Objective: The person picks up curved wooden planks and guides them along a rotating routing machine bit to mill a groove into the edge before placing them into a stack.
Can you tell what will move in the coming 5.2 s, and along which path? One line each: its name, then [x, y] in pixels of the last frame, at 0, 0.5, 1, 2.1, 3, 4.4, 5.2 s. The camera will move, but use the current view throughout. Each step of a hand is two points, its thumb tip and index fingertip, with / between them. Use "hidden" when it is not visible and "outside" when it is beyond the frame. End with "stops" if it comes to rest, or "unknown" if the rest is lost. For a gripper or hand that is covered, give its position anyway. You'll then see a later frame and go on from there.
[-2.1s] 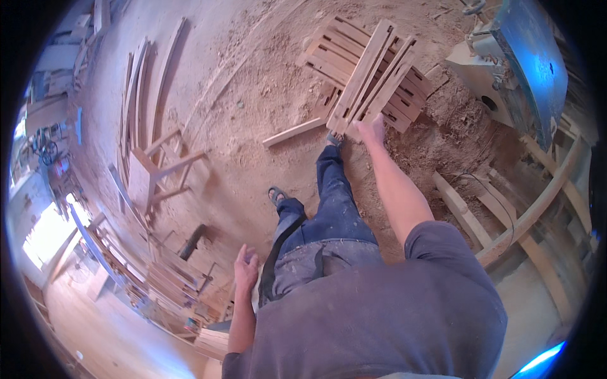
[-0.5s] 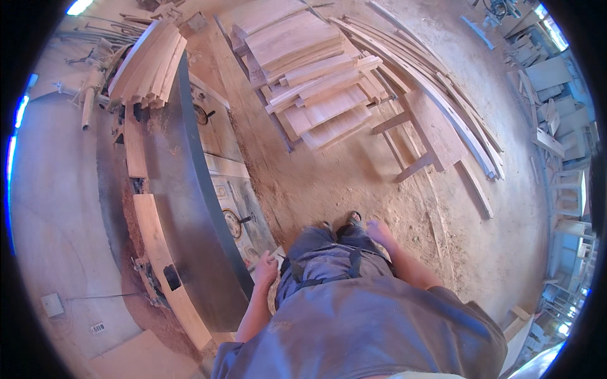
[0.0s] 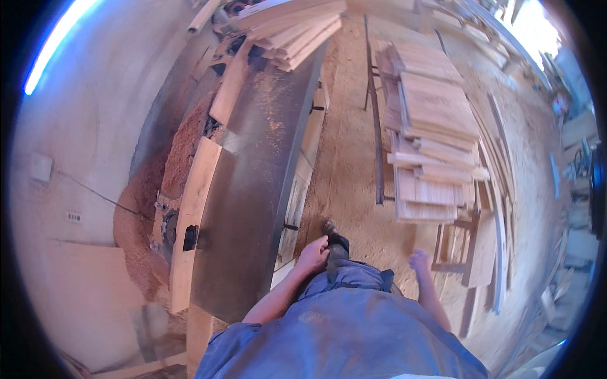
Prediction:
curved wooden plank with mortises: [280, 13] [280, 13] [280, 13] [289, 18] [252, 75] [243, 218] [245, 220]
left hand: [327, 250]/[326, 238] [292, 198]/[287, 189] [280, 172]/[272, 172] [286, 9]/[283, 15] [253, 129]/[233, 145] [258, 281]/[262, 287] [253, 268]/[261, 284]
right hand: [412, 256]/[412, 250] [359, 182]/[360, 175] [345, 28]/[343, 31] [349, 19]/[349, 19] [252, 66]/[244, 66] [241, 161]/[234, 166] [257, 160]/[238, 168]

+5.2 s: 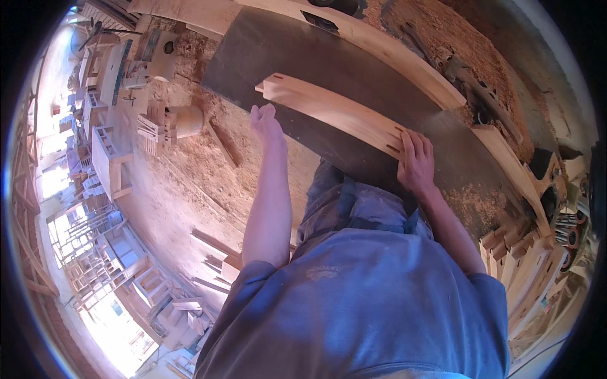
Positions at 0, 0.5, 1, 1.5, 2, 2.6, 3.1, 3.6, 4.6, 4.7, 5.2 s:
curved wooden plank with mortises: [334, 112] [338, 98] [355, 76] [357, 67] [359, 64] [359, 61] [362, 61] [367, 66] [326, 49] [318, 46] [297, 42]
left hand: [270, 107]/[255, 107] [273, 66]/[270, 66] [291, 46]/[282, 48] [295, 40]/[274, 44] [298, 35]/[277, 37] [299, 31]/[278, 33] [297, 32]/[277, 31] [287, 27]/[269, 22] [251, 14]/[235, 15] [245, 12]/[233, 15] [230, 17]/[221, 14]
right hand: [407, 157]/[406, 132] [406, 148]/[407, 120] [423, 138]/[416, 123] [430, 128]/[419, 121] [432, 127]/[421, 119] [429, 122]/[421, 116] [424, 117]/[415, 109] [419, 118]/[410, 104] [370, 80]/[372, 80] [362, 73]/[364, 73] [338, 64]/[340, 62]

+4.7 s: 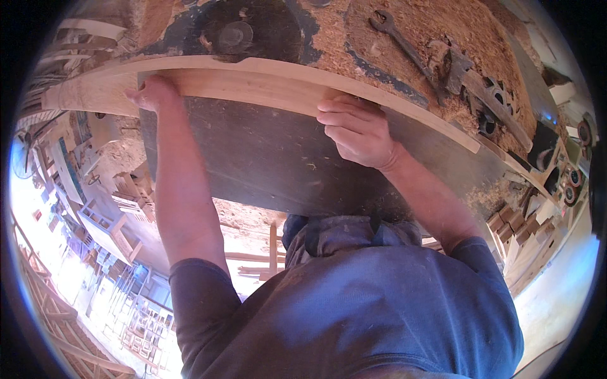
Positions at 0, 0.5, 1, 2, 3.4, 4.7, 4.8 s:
curved wooden plank with mortises: [254, 88] [224, 87] [214, 76] [209, 127] [297, 302] [300, 257] [289, 255]
left hand: [142, 76]/[132, 83] [131, 84]/[120, 82] [125, 97]/[120, 82] [133, 110]/[132, 109] [306, 291]/[298, 284] [343, 240]/[331, 234] [334, 241]/[323, 233]
right hand: [333, 125]/[337, 131] [296, 123]/[298, 124] [274, 112]/[278, 116] [274, 176]/[283, 133] [364, 270]/[346, 257] [364, 255]/[356, 236] [354, 252]/[347, 233]

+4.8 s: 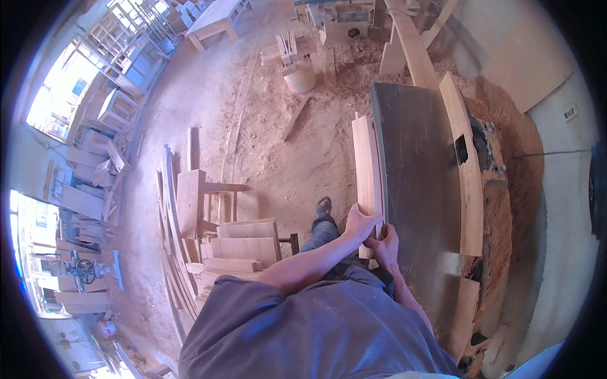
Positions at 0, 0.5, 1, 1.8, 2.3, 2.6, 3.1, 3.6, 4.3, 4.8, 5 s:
curved wooden plank with mortises: [369, 180] [334, 108] [319, 62] [283, 37] [287, 36] [287, 36] [287, 36] [287, 36] hidden hidden hidden
left hand: [380, 216]/[366, 211] [340, 132]/[339, 136] [275, 86]/[278, 90] [285, 60]/[282, 69] [277, 67]/[274, 73] [276, 72]/[272, 79] [276, 100]/[270, 108] [255, 127]/[251, 132] [301, 118]/[300, 118] [355, 160]/[357, 161] [364, 168]/[367, 170]
right hand: [366, 239]/[377, 228] [346, 154]/[350, 150] [334, 89]/[338, 88] [309, 38]/[305, 33] [299, 60]/[305, 58] [298, 63]/[299, 65] [313, 66]/[318, 65] [352, 126]/[354, 129] [346, 176]/[347, 175] [343, 264]/[345, 267] [352, 298]/[352, 301]

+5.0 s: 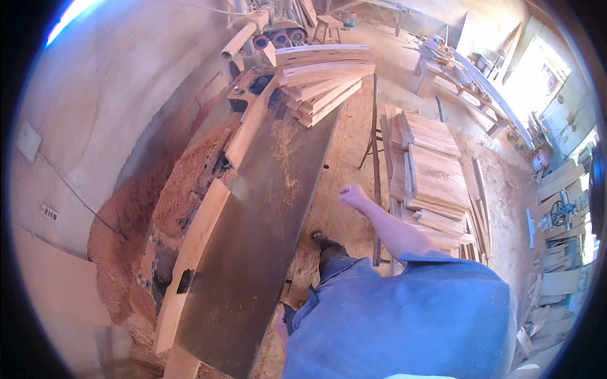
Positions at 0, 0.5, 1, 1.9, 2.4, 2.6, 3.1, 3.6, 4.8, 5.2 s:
curved wooden plank with dark knots: [322, 50] [322, 50] [321, 56] [262, 142] [239, 248] [233, 263] [223, 261] [217, 264] [213, 268] [205, 268]
left hand: [291, 314]/[287, 310] [280, 248]/[277, 247] [263, 213]/[260, 212] [282, 140]/[270, 138] [242, 248]/[241, 246] [245, 288]/[247, 295] [213, 317]/[212, 327] [210, 323]/[211, 328] [204, 321]/[207, 327] [195, 315]/[198, 319]
right hand: [339, 198]/[338, 194] [337, 73]/[333, 64] [332, 57]/[327, 50] [295, 123]/[274, 111] [264, 193]/[245, 188] [256, 210]/[240, 205] [249, 206]/[230, 204] [245, 210]/[233, 216] [243, 220]/[240, 227] [239, 218]/[237, 224]

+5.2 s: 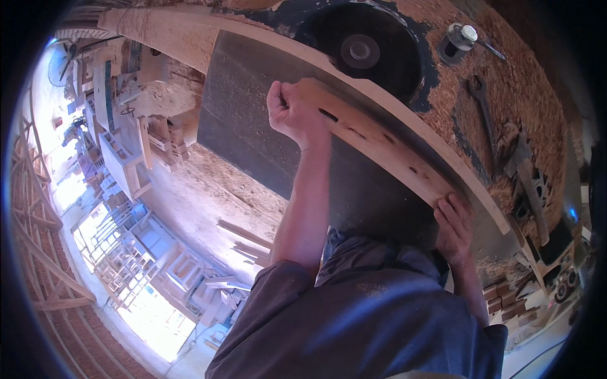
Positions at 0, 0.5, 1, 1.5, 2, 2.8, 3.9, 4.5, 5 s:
curved wooden plank with dark knots: [381, 142] [386, 135] [389, 134] [404, 148] [404, 140] [398, 133] [343, 89] [302, 73] [285, 61]
left hand: [285, 84]/[279, 81] [291, 73]/[284, 69] [284, 76]/[273, 73] [336, 109]/[317, 97] [336, 102]/[313, 93] [327, 95]/[314, 85] [264, 52]/[263, 44] [226, 48]/[229, 42] [230, 50]/[223, 47]
right hand: [444, 218]/[438, 212] [446, 214]/[441, 209] [449, 209]/[444, 204] [434, 217]/[431, 211] [447, 208]/[445, 201] [440, 194]/[439, 192] [387, 153]/[386, 153] [337, 126]/[336, 122] [316, 114]/[315, 108]

